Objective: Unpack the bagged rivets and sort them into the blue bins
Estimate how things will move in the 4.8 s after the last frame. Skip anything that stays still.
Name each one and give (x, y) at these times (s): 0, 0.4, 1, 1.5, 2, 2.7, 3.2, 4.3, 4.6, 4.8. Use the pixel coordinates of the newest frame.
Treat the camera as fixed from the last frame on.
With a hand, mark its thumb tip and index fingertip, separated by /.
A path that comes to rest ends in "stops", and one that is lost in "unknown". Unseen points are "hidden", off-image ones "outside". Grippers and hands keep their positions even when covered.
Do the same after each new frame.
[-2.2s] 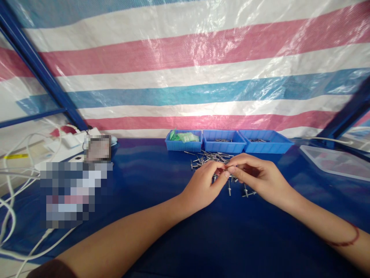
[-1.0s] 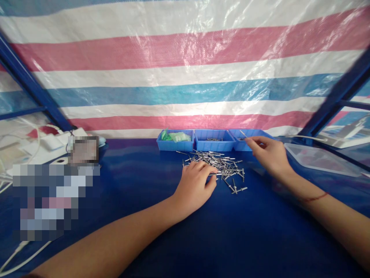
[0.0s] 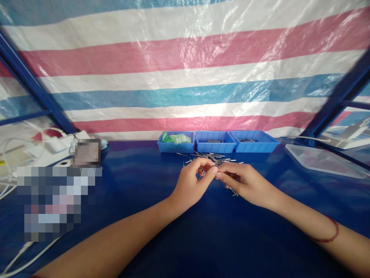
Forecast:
silver blind rivet: hidden hidden hidden hidden hidden (215, 167) (214, 168) (253, 140) hidden hidden
left hand: (214, 169)/(214, 167) (213, 167)/(214, 167) (217, 168)/(217, 172) (218, 182)/(219, 172) (215, 177)/(212, 179) (212, 170)/(214, 168) (212, 166)/(212, 166) (222, 192)/(219, 185) (218, 179)/(217, 181) (214, 172)/(213, 173)
right hand: (216, 175)/(218, 185) (215, 174)/(214, 176) (226, 174)/(224, 178) (254, 136)/(256, 132) (226, 164)/(223, 166) (217, 170)/(214, 170) (215, 172)/(213, 176) (256, 138)/(259, 137) (241, 148)/(239, 150) (220, 173)/(216, 170)

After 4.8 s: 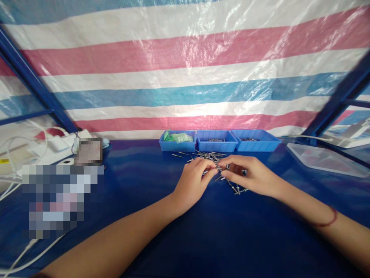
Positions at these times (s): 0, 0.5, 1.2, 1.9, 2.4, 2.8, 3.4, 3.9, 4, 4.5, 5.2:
silver blind rivet: (219, 168) (218, 166) (223, 164) (251, 140) hidden hidden hidden hidden hidden hidden hidden
silver blind rivet: hidden hidden hidden hidden hidden (216, 171) (218, 165) (216, 166) (216, 167) (217, 164) (248, 139)
left hand: (216, 171)/(215, 171) (217, 169)/(216, 165) (215, 166)/(215, 166) (209, 178)/(203, 176) (207, 176)/(208, 175) (213, 173)/(215, 172) (215, 168)/(214, 167) (213, 165)/(214, 160) (213, 165)/(214, 161) (212, 163)/(213, 161) (217, 182)/(209, 177)
right hand: (222, 172)/(218, 169) (220, 172)/(217, 173) (229, 168)/(225, 168) (254, 138)/(256, 137) (228, 161)/(226, 157) (219, 175)/(213, 168) (220, 169)/(216, 167) (218, 173)/(211, 174) (218, 172)/(213, 175) (220, 167)/(217, 168) (252, 138)/(254, 140)

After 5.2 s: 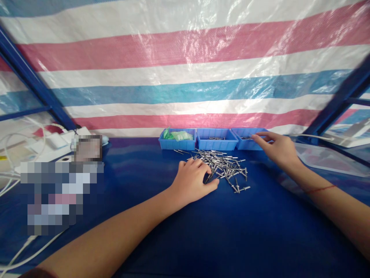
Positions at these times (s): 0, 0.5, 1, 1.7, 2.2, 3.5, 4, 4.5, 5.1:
silver blind rivet: hidden (213, 164) (219, 161) (230, 138) hidden hidden hidden hidden hidden
silver blind rivet: hidden hidden hidden hidden hidden (217, 163) (217, 160) (229, 149) hidden
left hand: (217, 180)/(209, 176) (211, 160)/(211, 161) (218, 167)/(217, 166) (214, 164)/(213, 160) (212, 172)/(212, 175) (214, 163)/(215, 162) (212, 161)/(214, 160) (216, 167)/(216, 158) (218, 177)/(217, 179)
right hand: (253, 136)/(255, 138) (217, 172)/(216, 169) (223, 163)/(222, 164) (235, 146)/(234, 151) (244, 140)/(240, 144) (218, 165)/(215, 167) (219, 162)/(217, 165) (236, 148)/(235, 155) (248, 140)/(247, 139)

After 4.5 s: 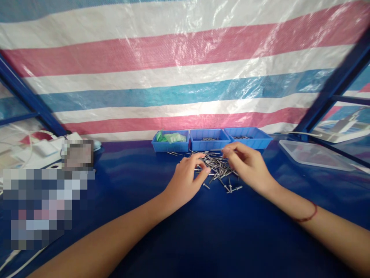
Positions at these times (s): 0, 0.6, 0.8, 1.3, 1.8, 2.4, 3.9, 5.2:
silver blind rivet: hidden hidden (209, 168) (208, 167) (208, 166) (240, 134) hidden hidden
silver blind rivet: hidden hidden hidden hidden hidden hidden (209, 169) (242, 132)
left hand: (207, 169)/(207, 159) (210, 179)/(209, 181) (208, 170)/(209, 170) (206, 167)/(202, 163) (205, 165)/(203, 166) (209, 176)/(208, 167) (207, 170)/(208, 170) (211, 181)/(210, 176)
right hand: (225, 149)/(225, 156) (238, 140)/(238, 139) (213, 166)/(213, 172) (209, 168)/(210, 171) (207, 170)/(208, 173) (241, 137)/(239, 139) (210, 173)/(208, 176) (245, 135)/(242, 134)

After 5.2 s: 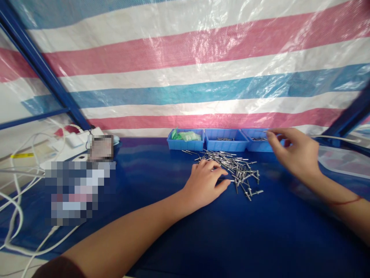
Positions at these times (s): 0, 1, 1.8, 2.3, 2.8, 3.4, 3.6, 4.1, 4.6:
silver blind rivet: hidden (228, 169) (227, 166) (232, 166) (271, 139) hidden hidden hidden hidden
silver blind rivet: hidden hidden hidden hidden hidden (227, 164) (228, 172) (231, 172) (229, 165)
left hand: (229, 181)/(227, 176) (227, 170)/(227, 167) (224, 166)/(226, 166) (225, 166)/(227, 167) (213, 171)/(213, 168) (223, 165)/(224, 168) (228, 167)/(230, 168) (230, 169)/(230, 170) (224, 164)/(223, 169)
right hand: (269, 136)/(264, 135) (229, 174)/(225, 179) (229, 170)/(225, 173) (237, 167)/(239, 174) (275, 137)/(274, 140) (231, 172)/(226, 168) (224, 178)/(223, 183) (226, 176)/(228, 181) (233, 169)/(234, 174)

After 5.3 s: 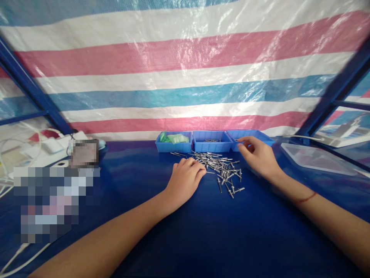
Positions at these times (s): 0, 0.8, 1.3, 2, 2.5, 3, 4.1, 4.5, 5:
silver blind rivet: hidden (213, 165) (219, 147) hidden hidden hidden hidden hidden hidden
silver blind rivet: hidden hidden hidden hidden hidden hidden (196, 179) (208, 166) (213, 169)
left hand: (204, 170)/(204, 173) (212, 170)/(215, 169) (206, 168)/(205, 159) (205, 167)/(206, 168) (211, 166)/(208, 163) (207, 161)/(208, 160) (200, 169)/(203, 170) (205, 163)/(208, 163) (214, 167)/(215, 177)
right hand: (238, 145)/(236, 143) (215, 168)/(215, 168) (225, 152)/(224, 157) (219, 162)/(217, 161) (215, 167)/(214, 167) (213, 166)/(213, 168) (235, 146)/(235, 148) (213, 170)/(213, 174) (216, 168)/(216, 171)

